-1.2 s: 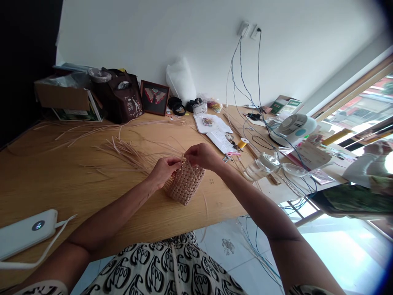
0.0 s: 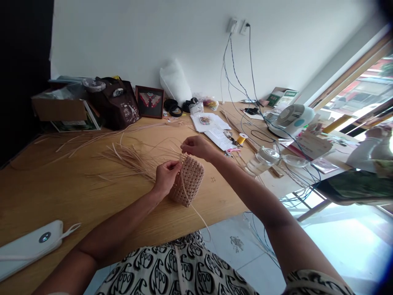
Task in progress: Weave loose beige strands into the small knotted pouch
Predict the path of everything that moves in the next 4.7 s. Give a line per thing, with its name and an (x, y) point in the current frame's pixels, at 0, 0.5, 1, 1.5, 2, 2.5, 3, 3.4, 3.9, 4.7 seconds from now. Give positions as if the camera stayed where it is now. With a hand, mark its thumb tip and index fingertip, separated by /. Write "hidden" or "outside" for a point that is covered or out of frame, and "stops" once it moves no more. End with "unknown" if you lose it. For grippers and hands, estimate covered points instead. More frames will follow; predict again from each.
small woven beige pouch with loose strands: (187, 181) (189, 183) (185, 184) (184, 185) (184, 186) (185, 185) (183, 190) (187, 186) (183, 184) (182, 188)
right hand: (182, 147)/(183, 150) (181, 151)/(176, 155) (187, 166)/(189, 168) (205, 177)/(201, 180) (181, 190)/(182, 193) (177, 185)/(174, 185) (184, 175)/(179, 174) (192, 148)/(192, 154) (235, 147)/(235, 148) (183, 172)/(181, 169)

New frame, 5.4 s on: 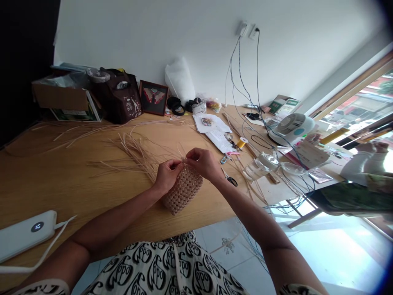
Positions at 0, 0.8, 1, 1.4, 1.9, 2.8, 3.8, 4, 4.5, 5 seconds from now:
small woven beige pouch with loose strands: (182, 188) (181, 192) (181, 192) (178, 192) (174, 193) (179, 193) (185, 196) (184, 196) (183, 199) (183, 201)
left hand: (185, 164)/(184, 164) (187, 167)/(185, 168) (188, 167)/(184, 169) (185, 172)/(187, 171) (185, 172)/(187, 170) (188, 166)/(187, 171) (191, 167)/(191, 174) (188, 165)/(189, 172) (193, 174)/(191, 181) (195, 176)/(192, 177)
right hand: (184, 160)/(187, 159) (175, 113)/(170, 108) (179, 125)/(174, 117) (186, 168)/(185, 171) (186, 179)/(182, 180) (210, 156)/(206, 158) unknown

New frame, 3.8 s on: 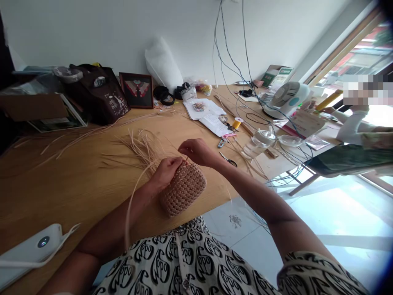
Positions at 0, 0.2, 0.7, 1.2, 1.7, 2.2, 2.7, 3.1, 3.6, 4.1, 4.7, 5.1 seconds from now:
small woven beige pouch with loose strands: (184, 188) (184, 187) (183, 190) (183, 193) (181, 178) (180, 168) (179, 170) (180, 173) (183, 178) (187, 180) stops
left hand: (185, 158)/(187, 165) (182, 156)/(185, 163) (188, 164)/(188, 171) (190, 166)/(189, 168) (178, 154)/(181, 157) (175, 151)/(178, 156) (175, 150)/(179, 159) (178, 155)/(180, 160) unknown

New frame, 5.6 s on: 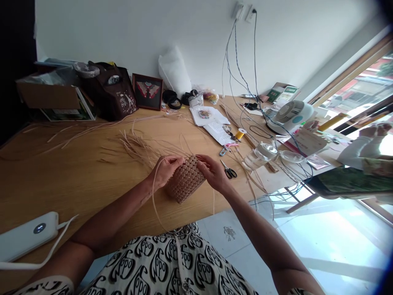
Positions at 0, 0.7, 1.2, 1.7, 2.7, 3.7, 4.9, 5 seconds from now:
small woven beige pouch with loose strands: (185, 179) (187, 179) (184, 181) (196, 177) (191, 178) (186, 178) (191, 185) (190, 183)
left hand: (186, 160)/(187, 165) (184, 157)/(183, 166) (179, 148)/(184, 161) (135, 128)/(126, 126) (153, 142)/(157, 140) (183, 165)/(182, 172) (191, 168)/(191, 175) (188, 166)/(189, 173)
right hand: (198, 164)/(195, 156) (205, 155)/(202, 161) (200, 174)/(198, 158) (206, 172)/(206, 159) (199, 173)/(200, 158) (194, 176)/(193, 159) (200, 139)/(202, 150) (196, 141)/(197, 150)

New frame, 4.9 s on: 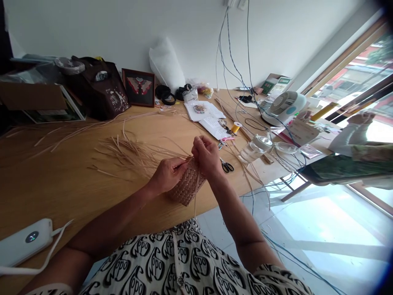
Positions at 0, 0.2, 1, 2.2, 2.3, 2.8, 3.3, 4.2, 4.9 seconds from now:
left hand: (187, 164)/(188, 172) (184, 163)/(185, 170) (183, 165)/(185, 170) (179, 159)/(181, 161) (180, 159)/(182, 161) (166, 147)/(167, 149) (182, 158)/(182, 167) (183, 165)/(185, 170) (183, 168)/(186, 172)
right hand: (194, 135)/(197, 146) (190, 137)/(192, 146) (197, 160)/(191, 157) (179, 161)/(180, 165) (177, 162)/(181, 166) (192, 165)/(188, 169) (183, 165)/(182, 169) (186, 159)/(191, 165) (191, 155)/(189, 160)

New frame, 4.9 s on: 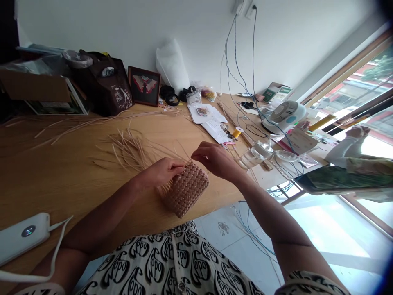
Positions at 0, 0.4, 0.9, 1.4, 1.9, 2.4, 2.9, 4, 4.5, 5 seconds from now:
small woven beige pouch with loose strands: (185, 189) (180, 199) (185, 190) (185, 188) (187, 186) (185, 183) (186, 183) (180, 185) (177, 188) (181, 188)
left hand: (187, 170)/(190, 174) (188, 174)/(192, 176) (191, 166)/(191, 169) (194, 166)/(192, 165) (192, 166)/(191, 165) (188, 161)/(188, 160) (189, 162)/(189, 160) (186, 158)/(185, 159) (186, 159)/(185, 161) (190, 163)/(187, 163)
right hand: (197, 158)/(194, 162) (207, 171)/(205, 176) (194, 161)/(198, 168) (193, 156)/(187, 153) (183, 150)/(180, 152) (194, 147)/(196, 148) (192, 148)/(188, 149) (194, 167)/(189, 168) (179, 183)/(177, 183) (201, 146)/(200, 152)

